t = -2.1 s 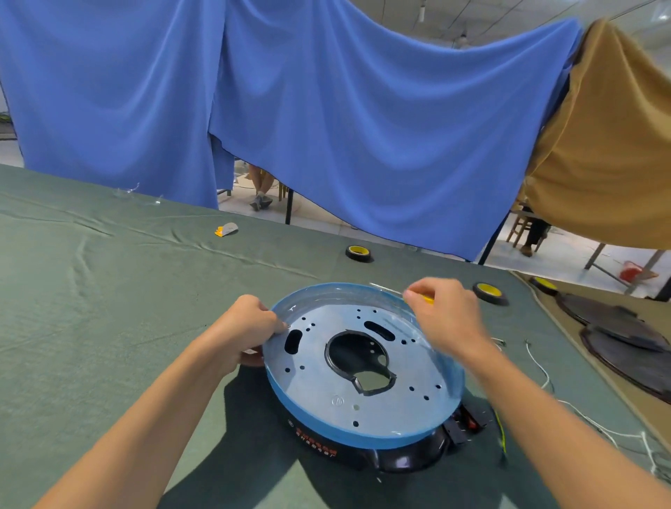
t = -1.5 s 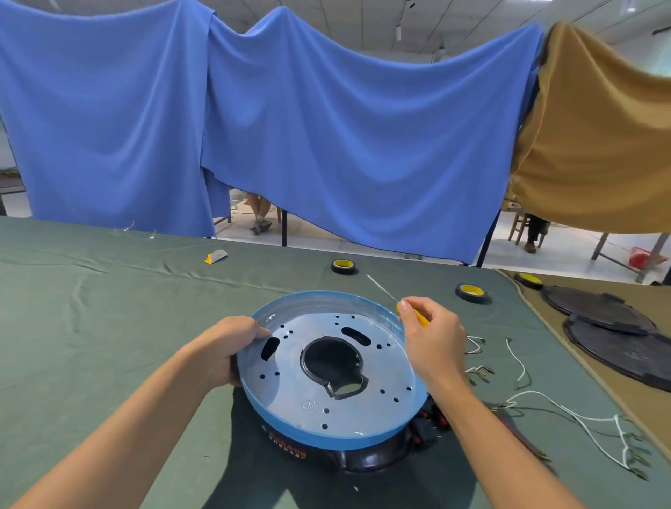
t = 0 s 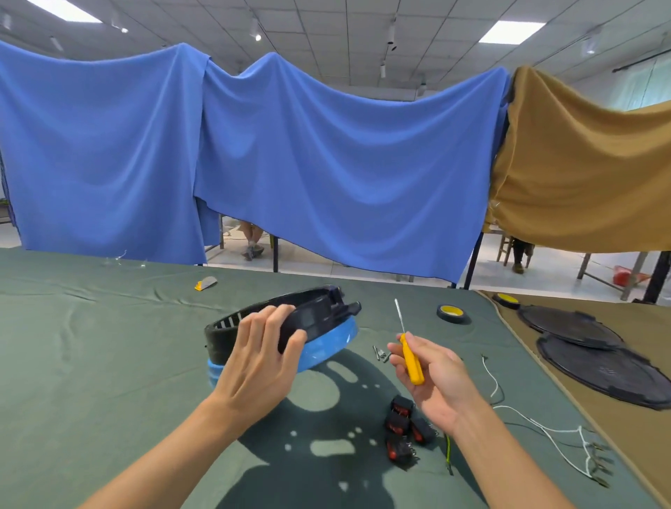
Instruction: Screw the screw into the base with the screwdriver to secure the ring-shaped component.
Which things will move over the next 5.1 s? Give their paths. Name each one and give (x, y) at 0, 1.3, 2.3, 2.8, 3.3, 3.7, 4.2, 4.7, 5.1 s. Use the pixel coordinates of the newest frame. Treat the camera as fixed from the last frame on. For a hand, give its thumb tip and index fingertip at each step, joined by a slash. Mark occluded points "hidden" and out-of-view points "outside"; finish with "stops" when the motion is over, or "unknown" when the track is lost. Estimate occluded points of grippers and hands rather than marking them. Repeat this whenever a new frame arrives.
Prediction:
round black base with blue metal ring: (283, 334) (282, 354) (275, 355) (269, 362) stops
yellow-handled screwdriver: (407, 344) (378, 338) (386, 333) (357, 329) (344, 336) (354, 323) (355, 338) (344, 337) (339, 334)
left hand: (282, 333)/(290, 329) (348, 364)/(326, 380) (349, 339)/(325, 340) (327, 360)/(305, 370) (325, 363)/(299, 376) (326, 362)/(300, 376) (326, 360)/(307, 371) (327, 359)/(310, 369) (327, 361)/(304, 374)
right hand: (401, 337)/(392, 338) (388, 349)/(383, 350) (372, 342)/(366, 344) (339, 342)/(334, 341) (334, 346)/(328, 346) (342, 332)/(332, 334) (333, 353)/(329, 350) (330, 349)/(329, 352) (328, 344)/(328, 347)

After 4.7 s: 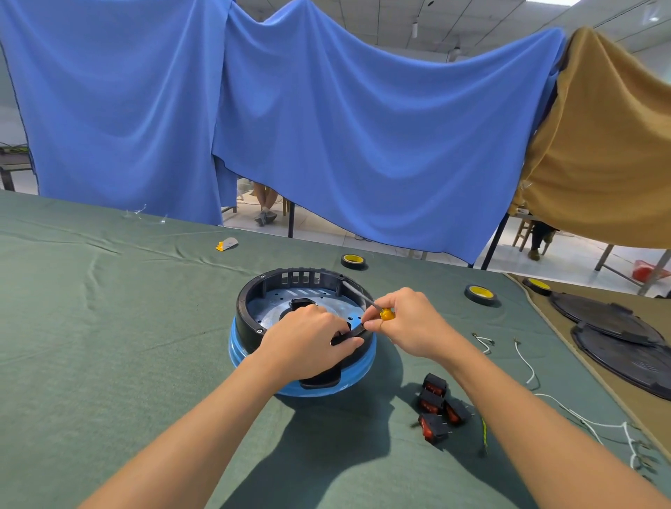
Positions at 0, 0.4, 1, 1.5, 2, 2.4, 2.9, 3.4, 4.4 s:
round black base with blue metal ring: (303, 331) (304, 331) (303, 331) (304, 328) (305, 329) (304, 330) (314, 326) (308, 320) (321, 277)
yellow-handled screwdriver: (380, 310) (374, 306) (391, 305) (436, 311) (414, 321) (425, 313) (413, 358) (445, 325) (430, 326)
left hand: (363, 331)/(342, 340) (362, 333)/(337, 345) (363, 332)/(342, 339) (349, 354)/(350, 347) (356, 385)/(349, 341) (347, 379)/(348, 338) (382, 358)/(366, 312) (357, 371)/(339, 314) (324, 228)/(276, 228)
right hand: (364, 321)/(362, 324) (361, 315)/(362, 318) (366, 328)/(370, 323) (421, 327)/(420, 330) (412, 331)/(424, 337) (435, 337)/(434, 338) (401, 359)/(395, 346) (414, 331)/(412, 335) (406, 344)/(412, 342)

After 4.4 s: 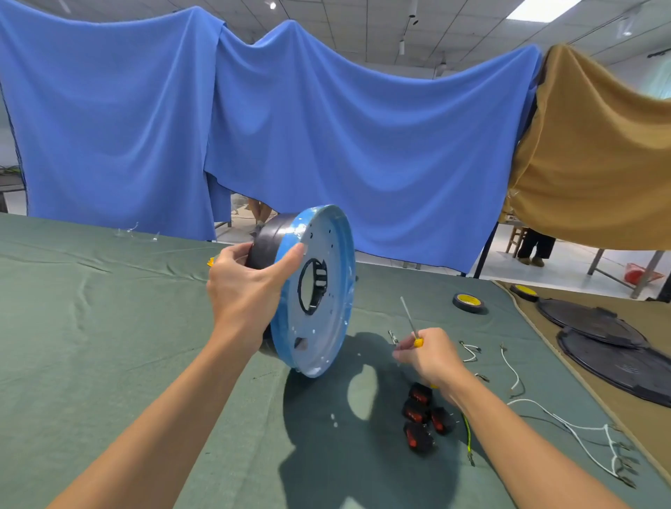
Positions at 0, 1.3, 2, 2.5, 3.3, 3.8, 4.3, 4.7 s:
round black base with blue metal ring: (304, 291) (329, 340) stops
yellow-handled screwdriver: (415, 335) (330, 277) (283, 284) (271, 291) (271, 298) (274, 299) (273, 303) (287, 282)
small metal screw: hidden (306, 298) (268, 310) (263, 316) hidden hidden hidden (264, 320)
left hand: (303, 244)/(260, 244) (265, 299)/(279, 334) stops
right hand: (393, 354)/(398, 351) (314, 292)/(311, 295) (273, 299)/(272, 299) (261, 307)/(262, 304) (262, 312)/(260, 311) (263, 314)/(266, 313) (259, 310)/(268, 314) (290, 288)/(283, 279)

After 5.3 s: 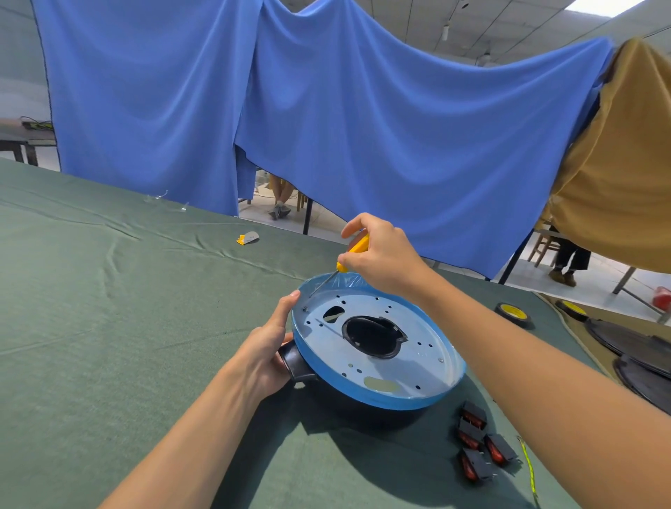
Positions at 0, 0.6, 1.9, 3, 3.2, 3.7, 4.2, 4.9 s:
round black base with blue metal ring: (374, 345) (374, 346) (373, 346) (374, 345) (374, 345) (375, 346) (377, 348) (392, 368)
yellow-handled screwdriver: (345, 262) (339, 268) (315, 265) (317, 268) (319, 270) (318, 268) (321, 267) (325, 287)
small metal screw: (306, 312) (306, 312) (306, 311) (304, 311) (305, 311) (304, 311) (304, 315) (313, 344)
left hand: (308, 293)/(316, 330) (308, 293)/(317, 333) (308, 294)/(316, 329) (306, 295)/(313, 329) (307, 295)/(313, 328) (307, 298)/(311, 331) (307, 306)/(303, 340) (310, 297)/(310, 356)
right hand: (339, 255)/(341, 235) (331, 262)/(331, 240) (297, 233)/(321, 244) (305, 242)/(328, 251) (297, 248)/(324, 254) (307, 232)/(329, 239) (313, 244)/(318, 238) (307, 256)/(321, 265)

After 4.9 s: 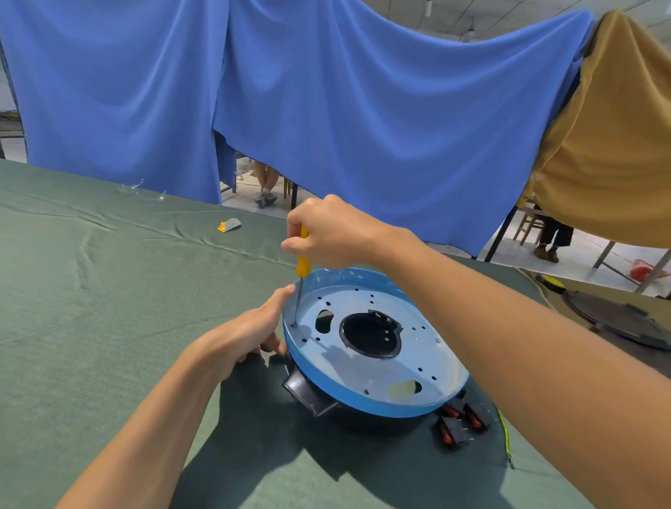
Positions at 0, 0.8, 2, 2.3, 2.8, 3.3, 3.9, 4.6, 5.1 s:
yellow-handled screwdriver: (303, 269) (302, 283) (301, 286) stops
left hand: (289, 279)/(293, 338) (279, 290)/(295, 287) (309, 312)/(309, 306) (303, 310)/(308, 308) (303, 307)/(306, 306) (309, 304)/(312, 304) (310, 307)/(313, 305) (307, 304)/(307, 306) (305, 299)/(312, 307)
right hand: (283, 238)/(297, 247) (280, 250)/(298, 258) (297, 253)/(312, 256) (289, 267)/(295, 265) (282, 249)/(306, 253) (292, 246)/(305, 254) (288, 245)/(307, 254) (296, 249)/(307, 262) (284, 271)/(304, 277)

